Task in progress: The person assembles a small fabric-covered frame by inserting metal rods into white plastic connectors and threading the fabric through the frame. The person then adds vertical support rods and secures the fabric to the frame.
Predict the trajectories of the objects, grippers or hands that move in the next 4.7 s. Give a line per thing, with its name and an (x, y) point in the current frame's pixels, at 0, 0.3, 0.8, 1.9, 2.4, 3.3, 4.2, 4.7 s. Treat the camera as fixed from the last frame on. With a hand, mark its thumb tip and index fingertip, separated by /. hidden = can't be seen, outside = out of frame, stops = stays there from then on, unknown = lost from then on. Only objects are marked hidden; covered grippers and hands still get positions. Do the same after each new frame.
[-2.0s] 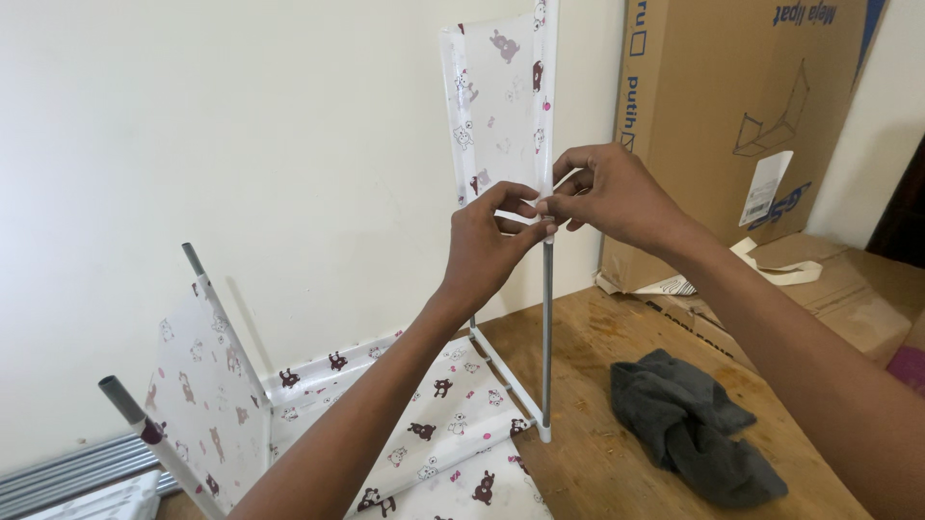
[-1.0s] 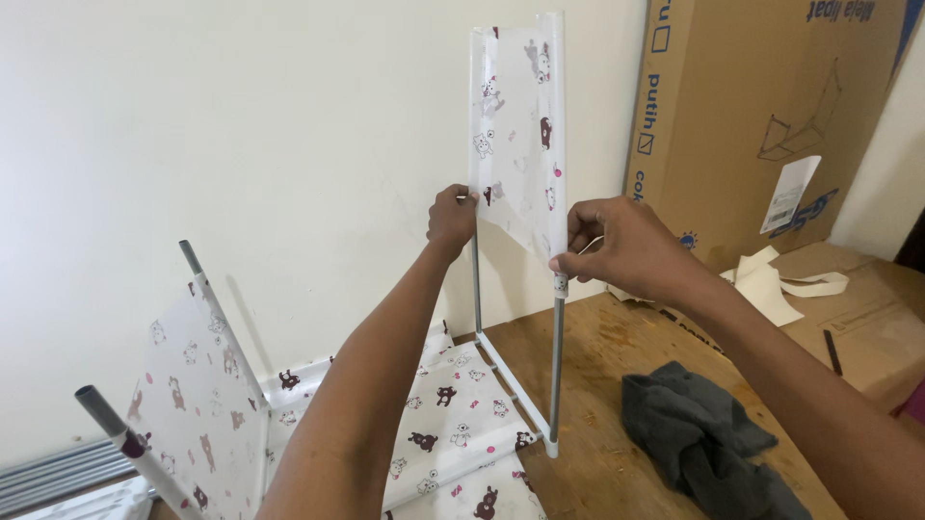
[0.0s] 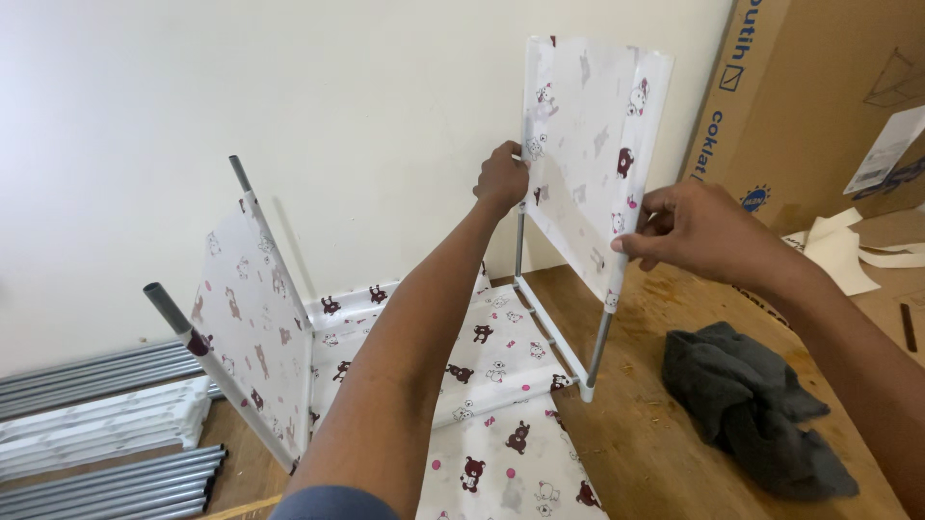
bear-print fabric side panel: (587, 165) (588, 185) (574, 234) (568, 256) (564, 253) (591, 264) (573, 254) (573, 254)
fabric-covered rack frame: (451, 368) (451, 368) (451, 368) (451, 368) (428, 362) (446, 344) (440, 331) (440, 331)
left hand: (525, 164)/(521, 155) (524, 150)/(524, 140) (515, 190)/(513, 183) (515, 246)/(504, 226) (408, 330)/(395, 305) (292, 367)/(280, 344) (352, 369)/(312, 345) (221, 369)/(124, 362)
right hand: (612, 246)/(630, 242) (605, 246)/(621, 232) (597, 298)/(611, 289) (593, 320)/(605, 308) (576, 342)/(589, 345) (602, 328)/(609, 333) (485, 363)/(486, 304) (385, 417)/(380, 349)

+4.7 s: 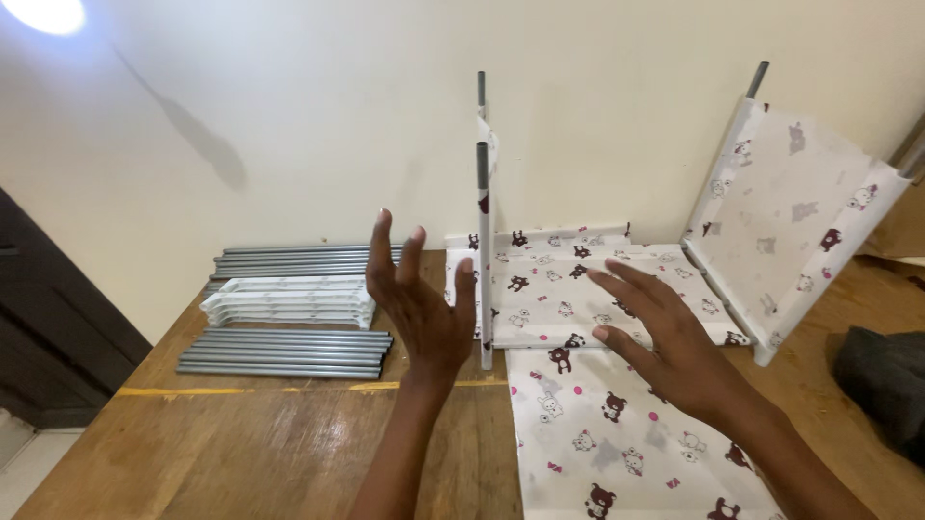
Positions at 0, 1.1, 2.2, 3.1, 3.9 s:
white plastic connector bar: (289, 290) (295, 284) (369, 389) (362, 411) (347, 415)
left hand: (467, 259)/(418, 232) (260, 316)/(234, 282) (334, 421)/(330, 405) (332, 439)/(333, 416) (313, 409)/(310, 398)
right hand: (596, 332)/(592, 273) (345, 281)/(352, 277) (412, 377)/(409, 371) (414, 380)/(411, 366) (401, 280)/(401, 282)

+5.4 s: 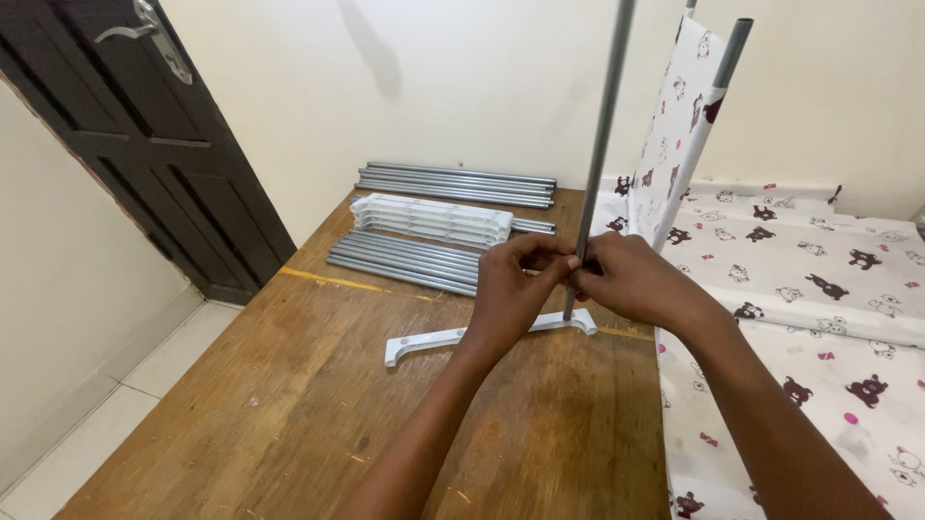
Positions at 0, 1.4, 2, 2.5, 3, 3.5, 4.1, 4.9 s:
white plastic connector bar: (491, 331) (498, 323) (507, 312) (483, 327) (486, 326) (493, 321) stops
gray metal rod: (603, 144) (599, 147) (595, 108) (567, 111) (579, 110) (573, 110) (587, 94) (580, 115)
gray metal rod: hidden hidden hidden (457, 220) (458, 220) (551, 57) (687, 92) (563, 131)
left hand: (571, 259)/(571, 251) (529, 320)/(523, 315) (491, 333)/(486, 317) (469, 350)/(467, 332) (473, 350)/(469, 331) (475, 345)/(468, 328) (483, 339)/(479, 323) (490, 322)/(489, 318)
right hand: (572, 277)/(580, 284) (569, 270)/(581, 268) (567, 243)/(570, 235) (553, 222)/(548, 215) (553, 204)/(552, 201) (579, 208)/(580, 201) (522, 289)/(533, 293) (522, 284)/(540, 275)

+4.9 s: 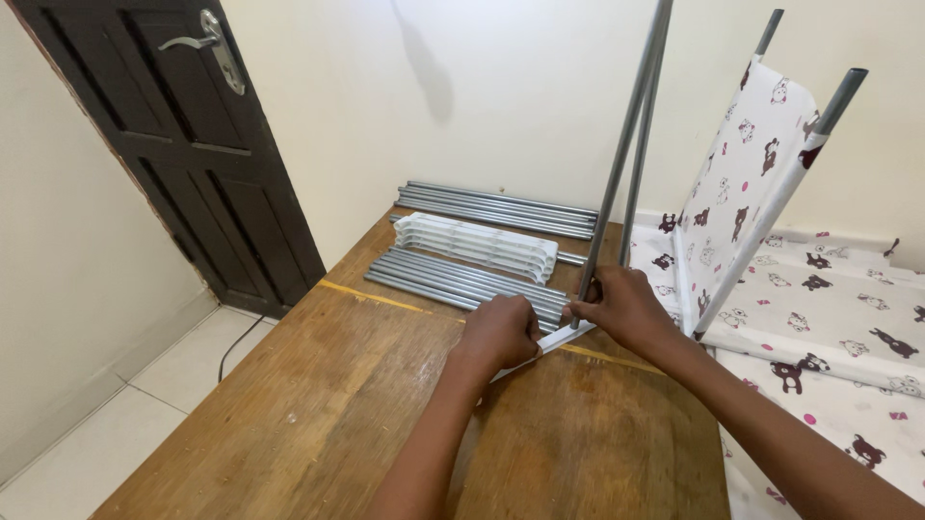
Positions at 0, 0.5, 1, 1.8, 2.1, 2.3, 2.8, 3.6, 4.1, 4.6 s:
white plastic connector bar: (541, 348) (543, 345) (565, 337) (557, 341) (549, 336) (541, 337) stops
gray metal rod: (643, 144) (776, 149) (634, 123) (646, 120) (619, 118) (627, 123) (573, 139) (638, 128) (622, 130) (638, 117)
gray metal rod: (622, 159) (616, 147) (658, 138) (610, 136) (578, 133) (582, 142) (533, 156) (589, 144) (577, 146) (590, 136)
gray metal rod: hidden hidden hidden hidden hidden (502, 236) (500, 238) (549, 118) (638, 72) (746, 126)
left hand: (531, 345)/(530, 341) (540, 356)/(532, 340) (564, 339)/(557, 330) (551, 354)/(541, 342) (528, 359)/(521, 340) (518, 365)/(508, 346) (515, 355)/(511, 342) (515, 356)/(507, 343) (514, 356)/(506, 342) (515, 349)/(507, 334)
right hand: (568, 310)/(586, 302) (566, 297)/(589, 300) (583, 287)/(598, 289) (580, 289)/(589, 286) (616, 283)/(619, 279) (625, 236)/(623, 235) (595, 252)/(596, 248) (634, 204)/(624, 197) (665, 215)/(647, 204) (588, 269)/(581, 273)

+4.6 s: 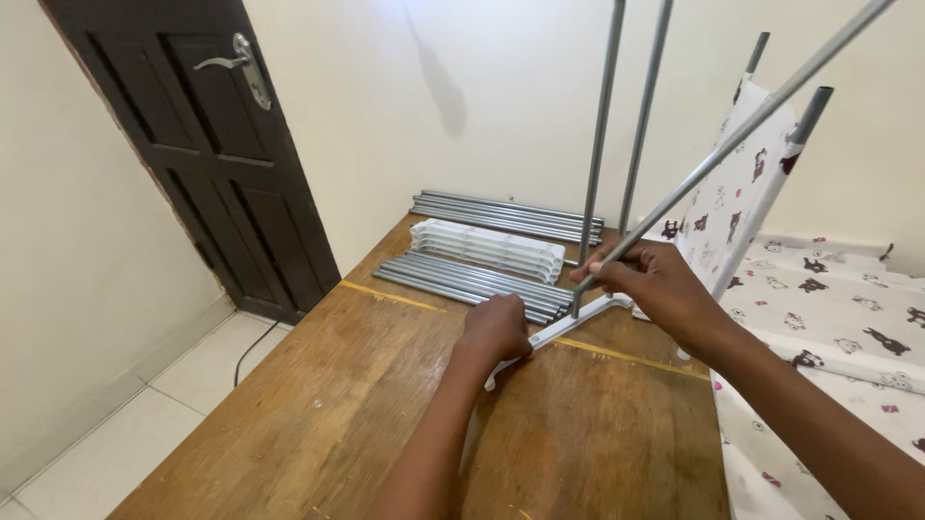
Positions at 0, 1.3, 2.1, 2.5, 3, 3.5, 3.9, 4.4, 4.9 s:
gray metal rod: (642, 130) (648, 162) (648, 162) (644, 140) (643, 140) (653, 142) (649, 142) (639, 140) (639, 148)
gray metal rod: (597, 147) (611, 165) (611, 165) (601, 150) (603, 154) (605, 155) (599, 155) (592, 148) (593, 156)
gray metal rod: (737, 137) (568, 183) (561, 176) (551, 163) (548, 170) (549, 173) (541, 172) stops
gray metal rod: hidden hidden hidden (515, 246) (509, 247) (537, 231) (622, 106) (787, 145) (584, 170)
left hand: (524, 348)/(517, 334) (536, 341)/(528, 326) (541, 305)/(539, 292) (518, 362)/(514, 341) (512, 363)/(510, 340) (511, 364)/(510, 342) (510, 361)/(507, 341) (508, 362)/(505, 343) (510, 361)/(489, 348)
right hand: (594, 269)/(588, 273) (540, 324)/(543, 321) (541, 331)/(541, 325) (614, 276)/(618, 288) (598, 265)/(596, 257) (617, 254)/(619, 255) (644, 229)/(637, 234) (620, 267)/(623, 262) (511, 330)/(514, 329)

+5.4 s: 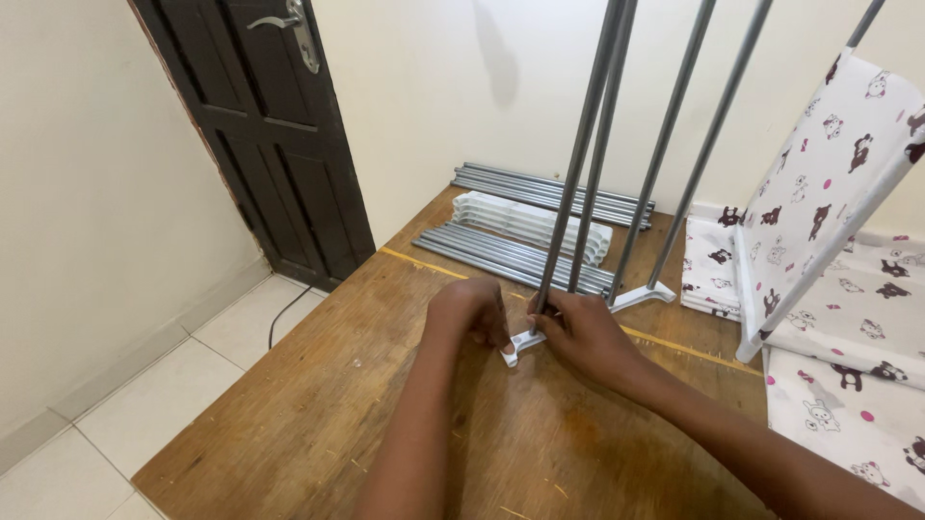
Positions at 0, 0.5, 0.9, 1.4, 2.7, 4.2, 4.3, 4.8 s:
white plastic connector bar: (590, 315) (589, 315) (586, 312) (582, 314) (581, 293) (456, 309) (456, 307) (488, 293)
gray metal rod: (711, 133) (713, 135) (706, 133) (699, 137) (782, 93) (621, 302) (615, 304) (652, 309)
gray metal rod: (661, 144) (662, 146) (655, 147) (648, 151) (809, 110) (605, 344) (599, 345) (642, 351)
gray metal rod: (600, 152) (602, 157) (600, 159) (594, 161) (834, 127) (585, 395) (578, 396) (544, 396)
gray metal rod: (575, 162) (546, 172) (537, 170) (523, 175) (883, 170) (545, 458) (543, 460) hidden
left hand: (506, 353)/(496, 339) (510, 356)/(493, 339) (509, 335)/(504, 320) (537, 256)/(531, 243) (570, 237)/(582, 247) (465, 285)/(462, 297) (463, 289)/(459, 305) (764, 252)/(717, 177)
right hand: (533, 316)/(535, 313) (514, 318)/(519, 320) (513, 324)/(514, 323) (515, 331)/(522, 325) (629, 337)/(610, 319) outside outside outside

